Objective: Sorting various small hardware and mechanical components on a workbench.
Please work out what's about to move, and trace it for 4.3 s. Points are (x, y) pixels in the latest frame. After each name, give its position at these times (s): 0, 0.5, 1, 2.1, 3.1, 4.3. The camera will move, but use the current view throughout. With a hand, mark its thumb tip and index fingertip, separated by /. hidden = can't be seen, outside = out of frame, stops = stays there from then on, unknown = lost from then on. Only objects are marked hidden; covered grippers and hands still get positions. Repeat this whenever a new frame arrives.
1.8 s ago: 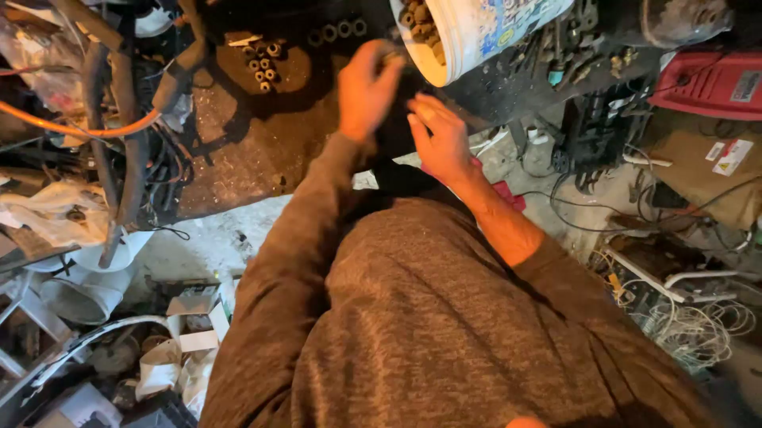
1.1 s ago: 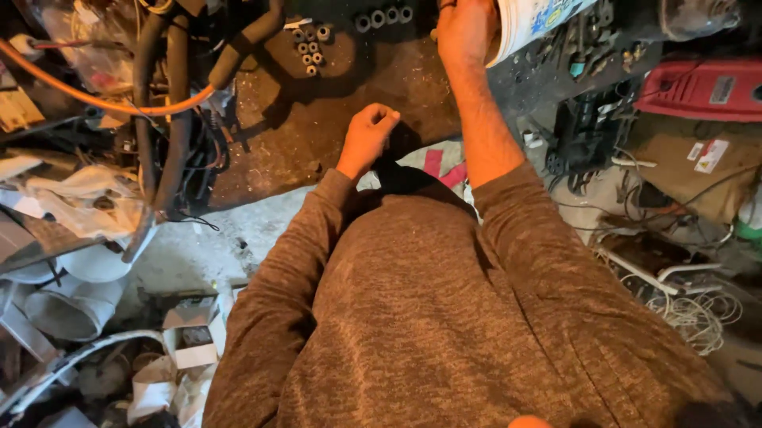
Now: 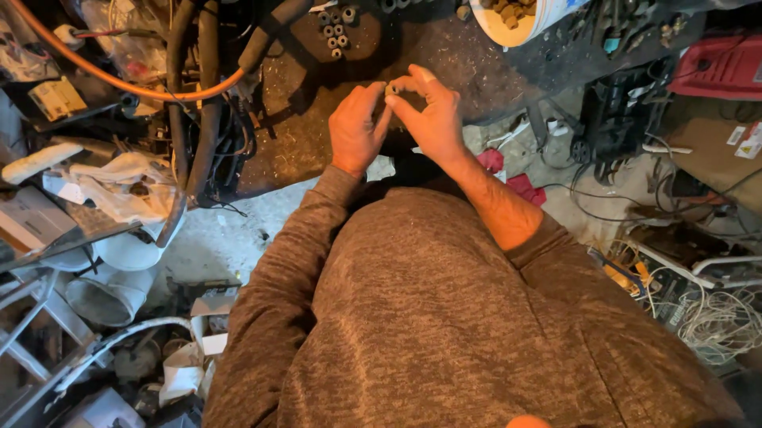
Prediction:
small metal nut: hidden (350, 129) hidden (347, 80) hidden hidden
left hand: (391, 104)/(383, 84) (356, 132)/(357, 115) (395, 107)/(396, 106) (357, 81)/(354, 74) (316, 46)/(304, 49) (321, 42)/(311, 32)
right hand: (391, 96)/(402, 73) (362, 17)/(378, 17) (450, 43)/(459, 15) (362, 83)/(355, 65) (402, 92)/(401, 77) (438, 51)/(444, 25)

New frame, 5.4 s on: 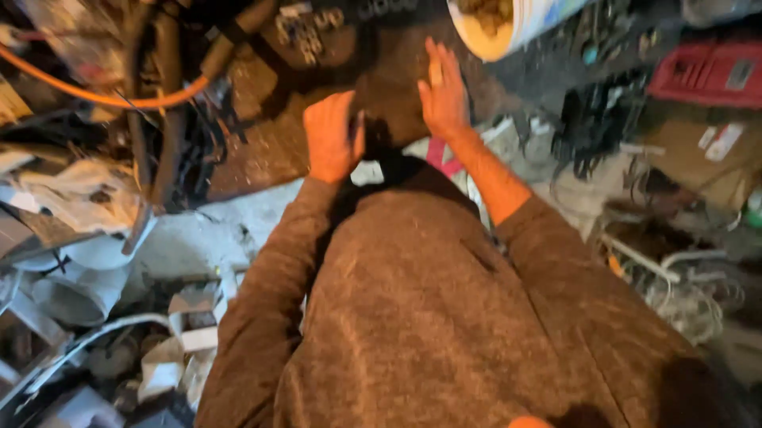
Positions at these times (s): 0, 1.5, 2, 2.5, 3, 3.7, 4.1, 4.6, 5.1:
round metal lug nut: hidden hidden hidden hidden hidden hidden (405, 33) (366, 61) (319, 81)
left hand: (359, 107)/(349, 82) (285, 56)/(273, 46) (280, 52)/(266, 36) (290, 50)/(279, 30) (289, 56)/(273, 34) (395, 82)/(393, 70) (398, 52)/(405, 45) (352, 57)/(372, 66) (324, 95)/(308, 66)
right hand: (420, 74)/(433, 38) (366, 83)/(357, 61) (362, 78)/(353, 55) (354, 64)/(354, 40) (369, 66)/(362, 39) outside (410, 42)/outside (370, 71)/(375, 46) (322, 86)/(322, 56)

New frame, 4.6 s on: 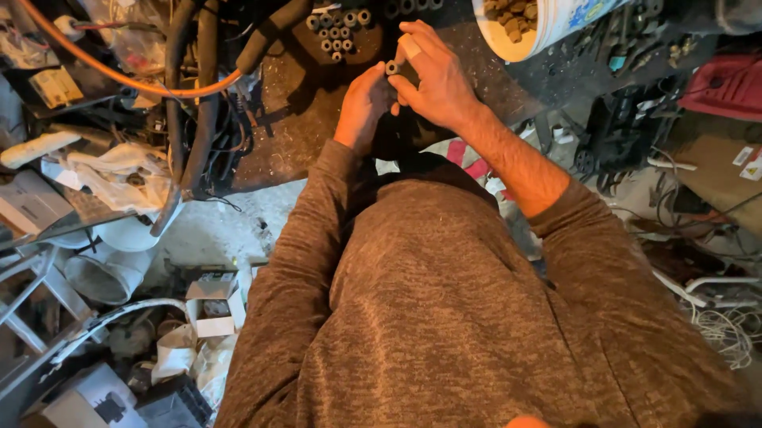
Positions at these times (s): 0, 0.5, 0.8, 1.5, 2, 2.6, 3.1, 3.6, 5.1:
round metal lug nut: (392, 68) (346, 84) (343, 86) (367, 75) (375, 70) (412, 43) hidden hidden hidden
left hand: (379, 64)/(397, 72) (351, 98)/(337, 70) (348, 94)/(336, 72) (368, 89)/(354, 67) (370, 91)/(358, 66) (396, 87)/(388, 61) (401, 114)/(396, 102) (361, 91)/(349, 70) (370, 22)/(367, 11)
right hand: (395, 77)/(402, 53) (349, 89)/(351, 61) (351, 92)/(352, 72) (373, 74)/(376, 54) (383, 72)/(388, 39) (418, 51)/(421, 29) (447, 14)/outside (359, 85)/(365, 64) (400, 24)/(403, 14)

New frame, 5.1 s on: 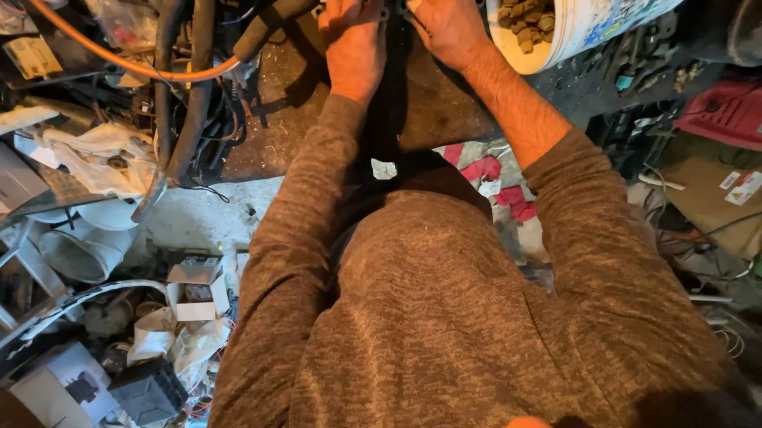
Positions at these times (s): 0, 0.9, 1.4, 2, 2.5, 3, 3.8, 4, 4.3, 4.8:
white plastic bucket of hardware: (571, 26) (571, 26) (563, 16) (599, 7) (591, 25) stops
left hand: (383, 16)/(380, 4) (457, 141)/(448, 119) (531, 71)/(525, 18) (556, 49)/(561, 0) (535, 1)/outside (546, 0)/outside (296, 51)/(287, 45) (300, 31)/(290, 43) (306, 25)/(295, 11) (311, 28)/(297, 16)
right hand: (413, 20)/(417, 11) (534, 95)/(543, 79) unknown

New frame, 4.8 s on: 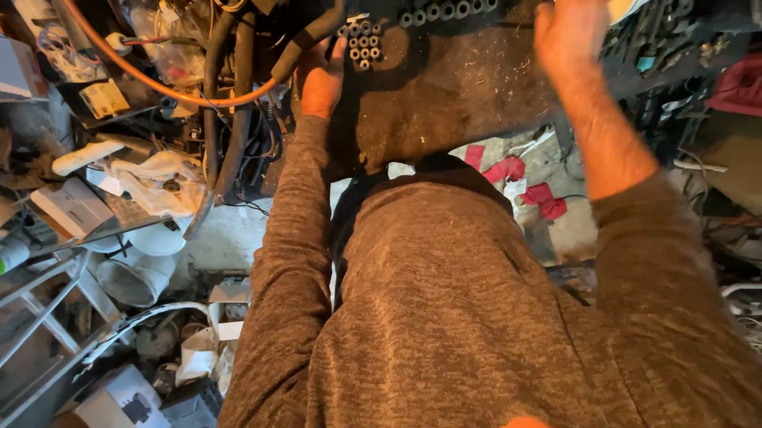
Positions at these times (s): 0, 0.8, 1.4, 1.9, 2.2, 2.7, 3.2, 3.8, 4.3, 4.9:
gray metal lug nut: hidden (403, 67) (406, 87) (413, 63) (421, 44) (397, 30) (402, 31) hidden hidden hidden
left hand: (343, 42)/(329, 33) (364, 77)/(339, 49) (411, 99)/(402, 76) (399, 75)/(395, 50) (397, 38)/(396, 20) (377, 40)/(373, 29) (383, 40)/(379, 31) (397, 40)/(396, 26) (430, 54)/(416, 24) (426, 42)/(425, 26)

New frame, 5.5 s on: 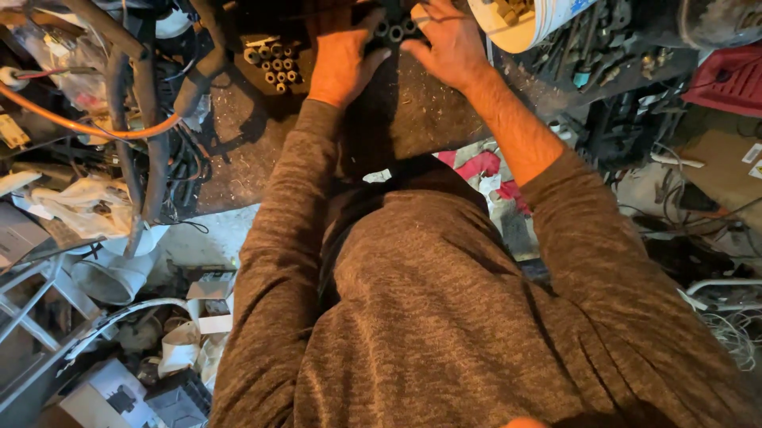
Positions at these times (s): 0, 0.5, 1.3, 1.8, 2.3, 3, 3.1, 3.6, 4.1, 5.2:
wide metal lug nut: hidden hidden hidden (427, 12) (417, 48) (378, 86) (379, 84) (375, 89) hidden (371, 86)
small shiny lug nut: hidden hidden hidden hidden hidden (418, 62) (408, 64) (391, 78) (298, 57) hidden
left hand: (386, 50)/(380, 12) (389, 44)/(377, 22) outside (440, 22)/(439, 10) (423, 59)/(421, 34) (383, 98)/(376, 73) (380, 98)/(374, 73) (377, 109)/(365, 89) (324, 140)/(310, 129) (266, 63)/(253, 54)
right hand: (406, 46)/(412, 19) (404, 40)/(409, 23) (465, 82)/(475, 58) (472, 22)/outside outside (419, 69)/(439, 44) (410, 71)/(422, 54) (390, 82)/(397, 68) (314, 68)/(301, 44) (258, 59)/(271, 55)

